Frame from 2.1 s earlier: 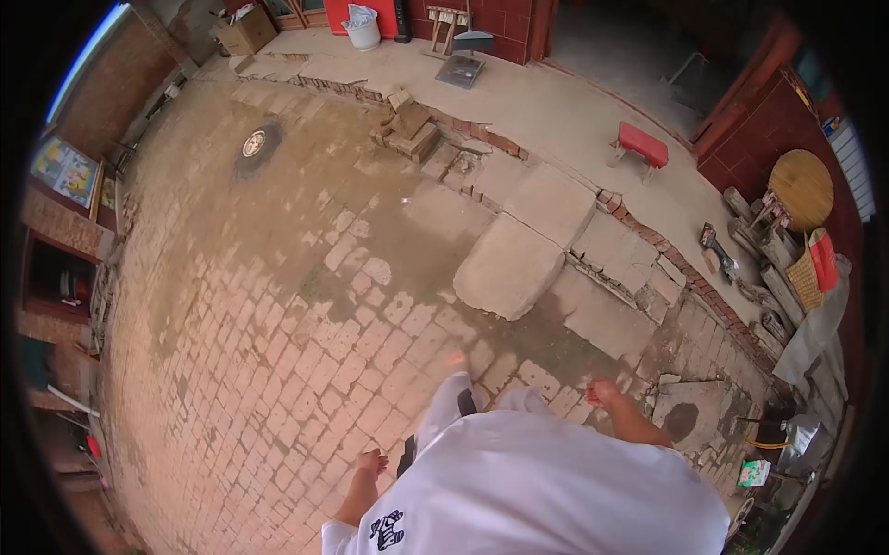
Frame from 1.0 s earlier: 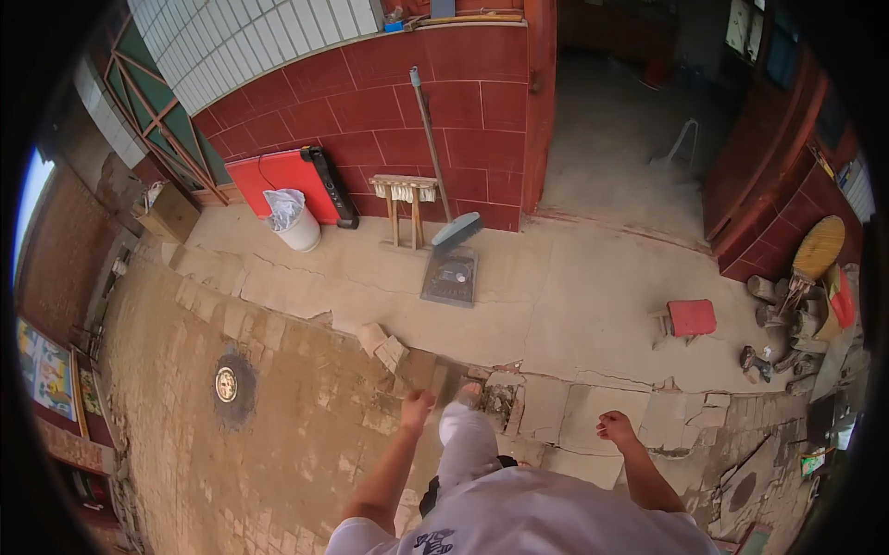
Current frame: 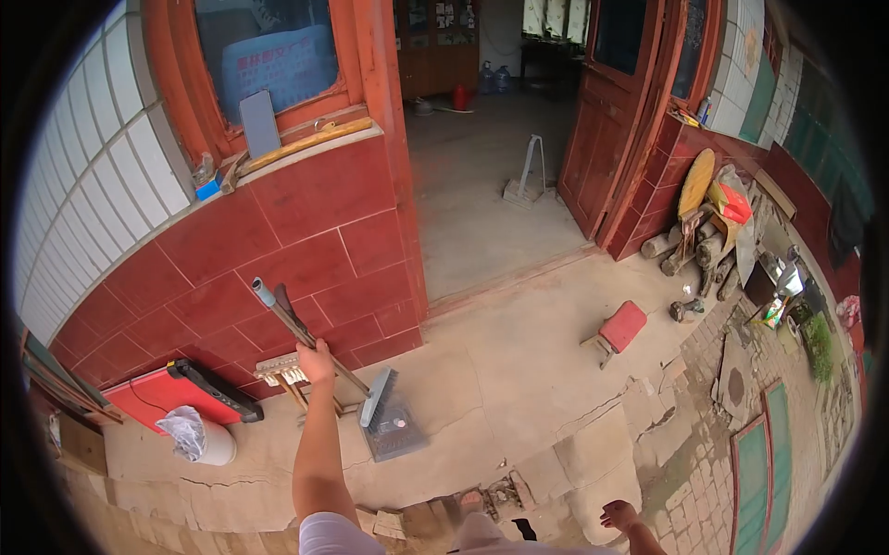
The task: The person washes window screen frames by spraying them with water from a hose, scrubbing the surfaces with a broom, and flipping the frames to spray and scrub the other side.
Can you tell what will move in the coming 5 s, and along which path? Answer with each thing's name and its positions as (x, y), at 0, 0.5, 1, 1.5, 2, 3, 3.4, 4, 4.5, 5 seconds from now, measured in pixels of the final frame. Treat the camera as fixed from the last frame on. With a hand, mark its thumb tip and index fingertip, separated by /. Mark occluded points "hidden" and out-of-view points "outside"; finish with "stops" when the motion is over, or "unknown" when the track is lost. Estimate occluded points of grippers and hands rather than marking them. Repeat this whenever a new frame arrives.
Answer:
broom with light blue head and metal handle: (333, 364) (362, 385) (391, 421) (433, 473) (406, 457) (739, 503) (757, 541) (785, 505) (808, 458) (811, 406)
left hand: (317, 341)/(309, 344) (336, 343)/(334, 337) (349, 358)/(340, 353) (371, 401)/(378, 419) (332, 347)/(337, 354) (743, 504)/(733, 510) outside/(752, 550) (770, 461)/(766, 457) (757, 433)/(756, 437) (759, 422)/(759, 425)
right hand: (605, 507)/(603, 510) (608, 554)/outside (628, 544)/(624, 546) outside (647, 545)/(642, 546) outside outside (778, 517)/(778, 518) (805, 471)/(804, 472) (811, 419)/(811, 420)

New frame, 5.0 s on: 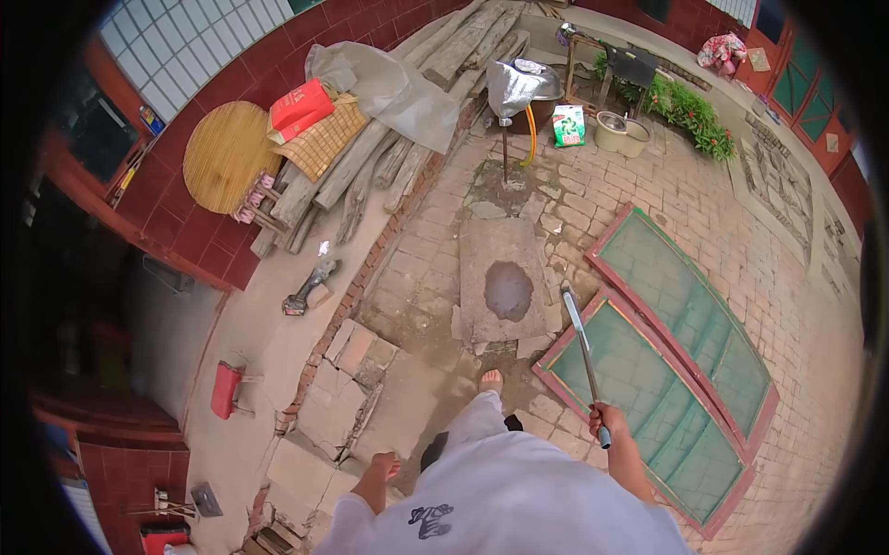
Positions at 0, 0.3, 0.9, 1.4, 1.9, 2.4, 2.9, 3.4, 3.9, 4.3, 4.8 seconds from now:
broom with light blue head and metal handle: (588, 364) (601, 314) (613, 193) (621, 150) (614, 142) (606, 136) (611, 142) (621, 148) (634, 148) (612, 162) (615, 157)
yellow hose with red stripe: (533, 135) (533, 135) (533, 135) (533, 135) (533, 135) (534, 122) (539, 133) (552, 154) (581, 174) (556, 163) (547, 171)
left hand: (394, 453)/(398, 458) (420, 293)/(422, 298) (493, 237)/(494, 244) (560, 115)/(558, 116) (532, 96)/(530, 97) (532, 77)/(526, 78) (548, 98)/(547, 97) (573, 125)/(567, 126) (580, 121)/(579, 127) (539, 87)/(540, 87) (533, 78)/(526, 74)
right hand: (597, 399)/(594, 404) (609, 348)/(603, 354) (616, 210)/(617, 211) (627, 164)/(626, 169) (602, 137)/(601, 138) (597, 129)/(595, 131) (601, 131)/(596, 135) (601, 131)/(597, 131) (620, 140)/(614, 139) (607, 157)/(604, 159) (609, 153)/(606, 154)

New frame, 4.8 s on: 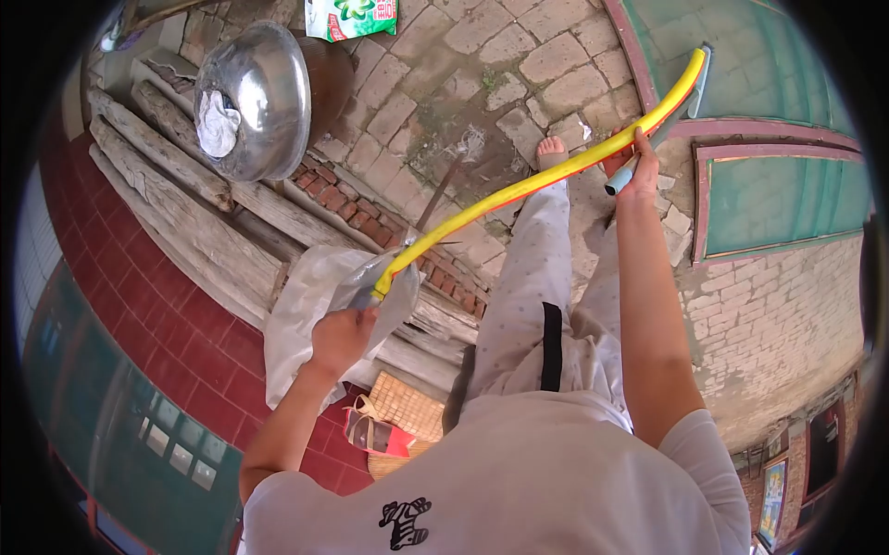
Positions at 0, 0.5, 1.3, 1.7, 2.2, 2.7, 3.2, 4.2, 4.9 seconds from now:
broom with light blue head and metal handle: (660, 135) (695, 130) (737, 185) (754, 209) (731, 217) (723, 181) (732, 182) (718, 171) (671, 148)
yellow hose with red stripe: (535, 182) (565, 174) (646, 141) (617, 137) (614, 130) (617, 127) (601, 130) (591, 129) (627, 136)
left hand: (370, 313)/(356, 326) (347, 305)/(357, 322) (752, 137)/(745, 126) (722, 130)/(711, 132) (724, 118)/(716, 122) (724, 123)/(716, 127) (705, 122)/(697, 121) (699, 108)/(693, 117) (734, 133)/(730, 139)
right hand: (636, 130)/(629, 128) (655, 146)/(640, 142) (694, 224)/(684, 222) (717, 255)/(710, 254) (701, 271)/(689, 275) (699, 236)/(692, 242) (710, 246)/(701, 245) (705, 231)/(697, 234) (651, 209)/(642, 216)

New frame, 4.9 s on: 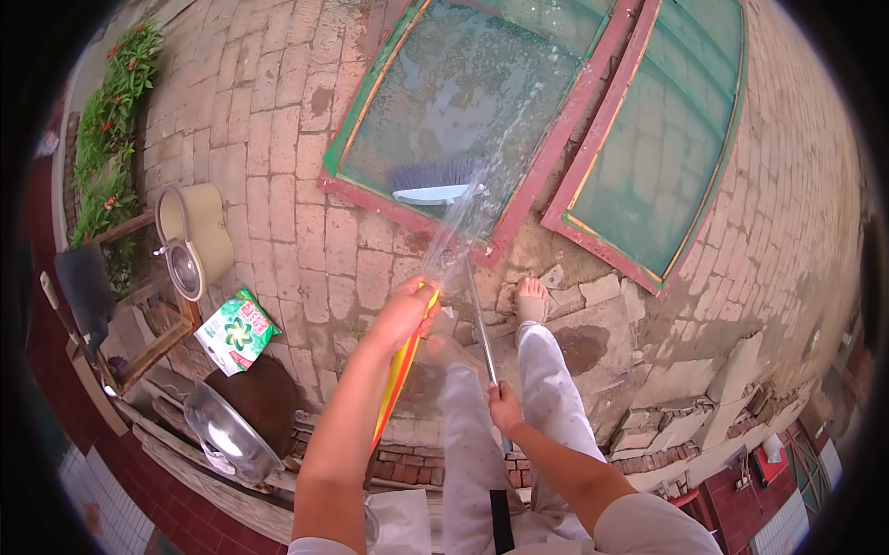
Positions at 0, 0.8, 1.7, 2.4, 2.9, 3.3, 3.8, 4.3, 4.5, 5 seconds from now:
broom with light blue head and metal handle: (475, 298) (524, 198) (505, 145) (473, 200) (489, 179) (532, 223) (553, 278) (556, 316) (598, 236) (586, 288)
yellow hose with red stripe: (400, 364) (373, 375) (376, 372) (370, 373) (377, 373) (377, 380) (409, 375) (411, 382) (414, 387) (422, 381)
left hand: (436, 284)/(440, 295) (397, 272)/(401, 285) (386, 272)/(391, 282) (372, 277)/(374, 286) (378, 285)/(381, 292) (372, 288)/(374, 295) (425, 297)/(428, 309) (445, 305)/(447, 317) (453, 307)/(455, 318) (460, 306)/(462, 316)
right hand: (491, 384)/(490, 393) (531, 291)/(527, 303) (509, 195)/(516, 206) (505, 270)/(516, 272) (525, 244)/(534, 246) (585, 307)/(592, 312) (591, 363)/(596, 367) (571, 402)/(576, 407) (596, 309)/(599, 318) (598, 379)/(602, 386)

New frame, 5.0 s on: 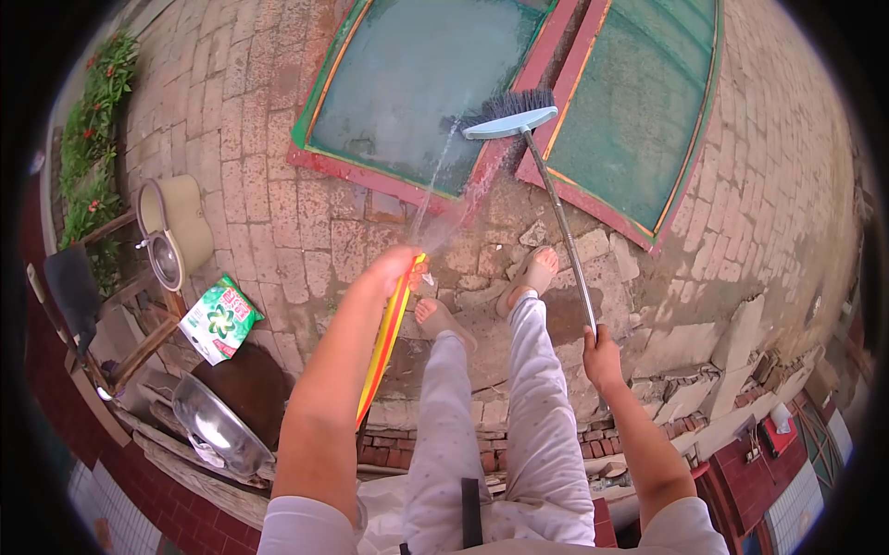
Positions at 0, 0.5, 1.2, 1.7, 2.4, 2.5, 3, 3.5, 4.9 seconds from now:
broom with light blue head and metal handle: (563, 225) (535, 252) (510, 112) (515, 224) (550, 211) (573, 225) (469, 210) (499, 132) (473, 215)
yellow hose with red stripe: (386, 337) (371, 335) (344, 336) (360, 326) (356, 329) (358, 328) (325, 335) (306, 333) (311, 272)
left hand: (423, 251)/(425, 261) (403, 232)/(407, 244) (351, 232)/(356, 241) (367, 242)/(370, 251) (362, 245)/(362, 252) (367, 244)/(368, 252) (349, 224)/(355, 240) (340, 205)/(344, 221) (317, 265)/(322, 282)
right hand: (588, 326)/(594, 336) (561, 351)/(566, 360) (516, 183)/(522, 197) (576, 311)/(583, 316) (629, 297)/(637, 296) (643, 320)/(650, 321) (492, 315)/(496, 328) (526, 246)/(525, 264) (488, 320)/(486, 337)

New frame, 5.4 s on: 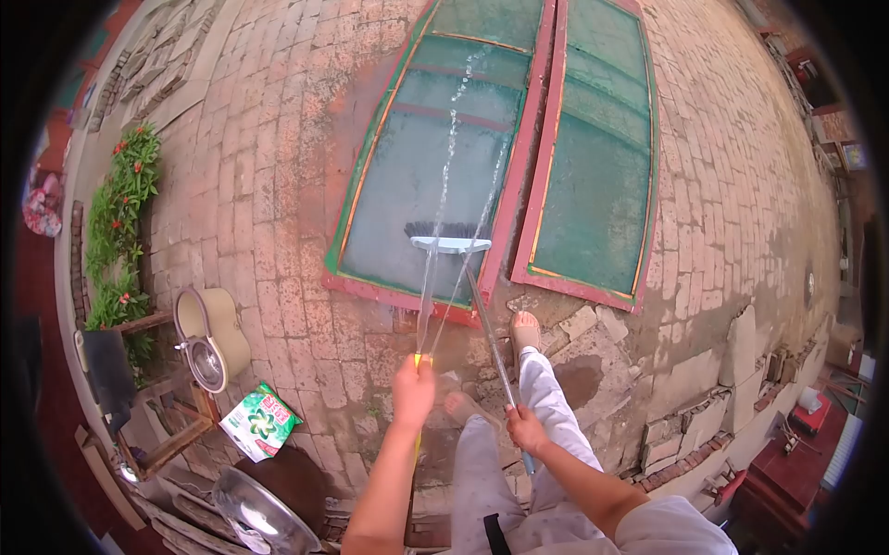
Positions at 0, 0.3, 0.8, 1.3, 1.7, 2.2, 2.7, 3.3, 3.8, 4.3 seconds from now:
broom with light blue head and metal handle: (490, 337) (493, 335) (491, 322) (559, 329) (624, 323) (617, 261) (600, 347) (632, 307) (628, 319) (621, 328)
yellow hose with red stripe: (418, 437) (423, 430) (434, 369) (496, 380) (527, 373) (509, 450) (534, 430) (542, 368) (516, 368) (530, 371)
left hand: (424, 356)/(427, 373) (428, 351)/(431, 365) (437, 362)/(439, 378) (505, 376)/(496, 387) (535, 369)/(525, 379) (536, 367)/(532, 374) (546, 368)/(545, 377) (553, 365)/(541, 367) (524, 356)/(515, 369) (538, 372)/(526, 374)
right hand: (509, 408)/(510, 421) (512, 405)/(513, 416) (519, 399)/(520, 409) (567, 423)/(561, 434) (611, 380)/(604, 394) (616, 308)/(608, 319) (604, 406)/(601, 415) (634, 375)/(629, 385) (628, 381)/(621, 393) (617, 391)/(609, 403)

